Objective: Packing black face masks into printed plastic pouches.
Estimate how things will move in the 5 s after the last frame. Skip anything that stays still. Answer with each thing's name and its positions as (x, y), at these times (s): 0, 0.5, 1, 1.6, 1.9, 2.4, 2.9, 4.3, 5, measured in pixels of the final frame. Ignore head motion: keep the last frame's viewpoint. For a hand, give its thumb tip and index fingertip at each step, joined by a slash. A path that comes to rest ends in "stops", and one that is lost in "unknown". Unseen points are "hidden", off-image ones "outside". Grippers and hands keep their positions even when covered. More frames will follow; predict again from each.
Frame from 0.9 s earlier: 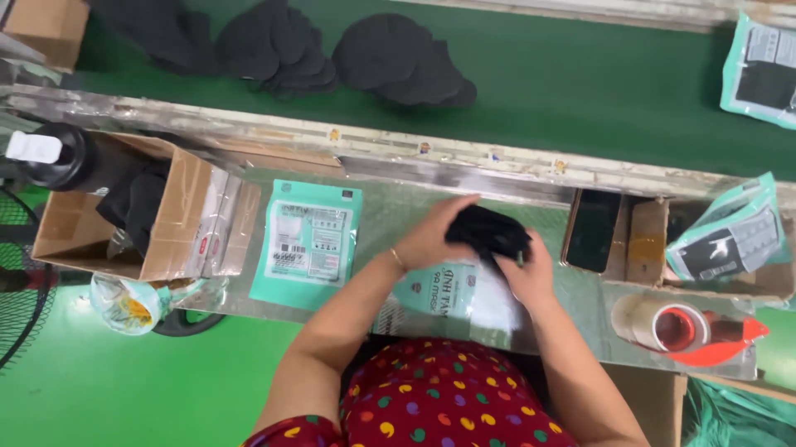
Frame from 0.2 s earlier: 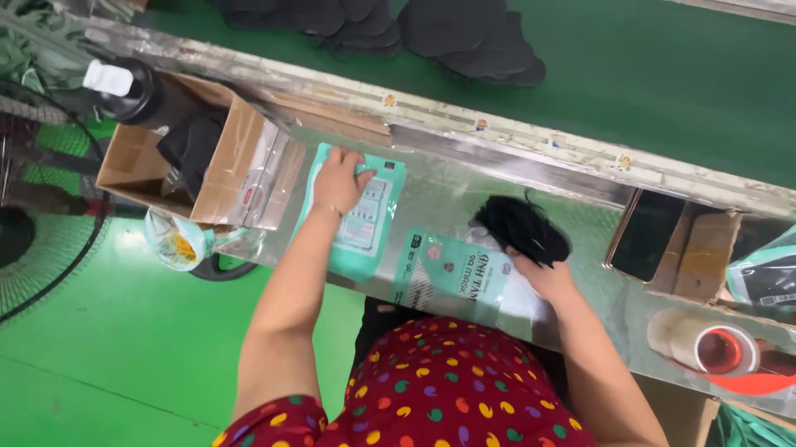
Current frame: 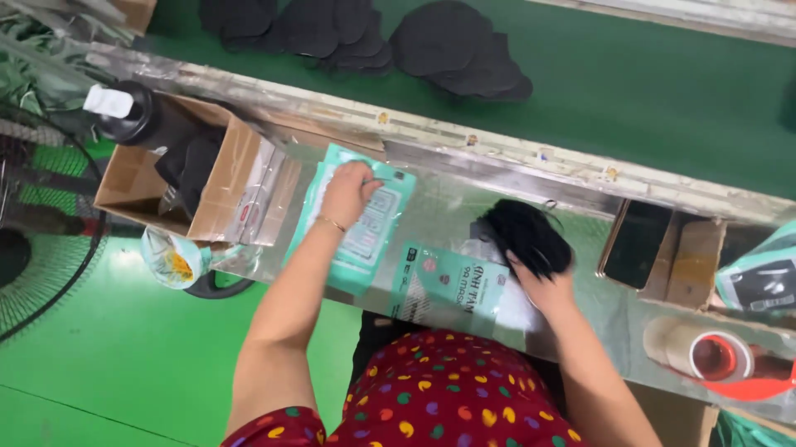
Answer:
stack of black face masks: (527, 237) (556, 230) (501, 242) (501, 272) (503, 266) outside stops
teal printed plastic pouch: (361, 214) (441, 193) (471, 255) (488, 269) (495, 263) outside stops
teal printed plastic pouch: hidden (434, 184) (471, 188) (471, 188) (471, 188) (471, 188) (471, 188) (483, 224) (491, 290)
stack of black face masks: (458, 52) (458, 52) (458, 52) (458, 52) (458, 52) (454, 42) (527, 229) (565, 240) (494, 262)
left hand: (381, 185)/(369, 179) (468, 248)/(478, 244) (482, 218)/(480, 216) (499, 244)/(491, 239) (493, 231)/(487, 221) (465, 86)/(452, 42) (503, 248)/(512, 182) (473, 254)/(480, 251) (502, 222)/(503, 226)
right hand: (508, 252)/(514, 230) (514, 241)/(517, 227) (491, 268)/(489, 262) (497, 249)/(498, 242) (507, 249)/(516, 247) (594, 238)/(589, 221) (521, 264)/(553, 219) (525, 251)/(529, 238) (497, 278)/(492, 260)

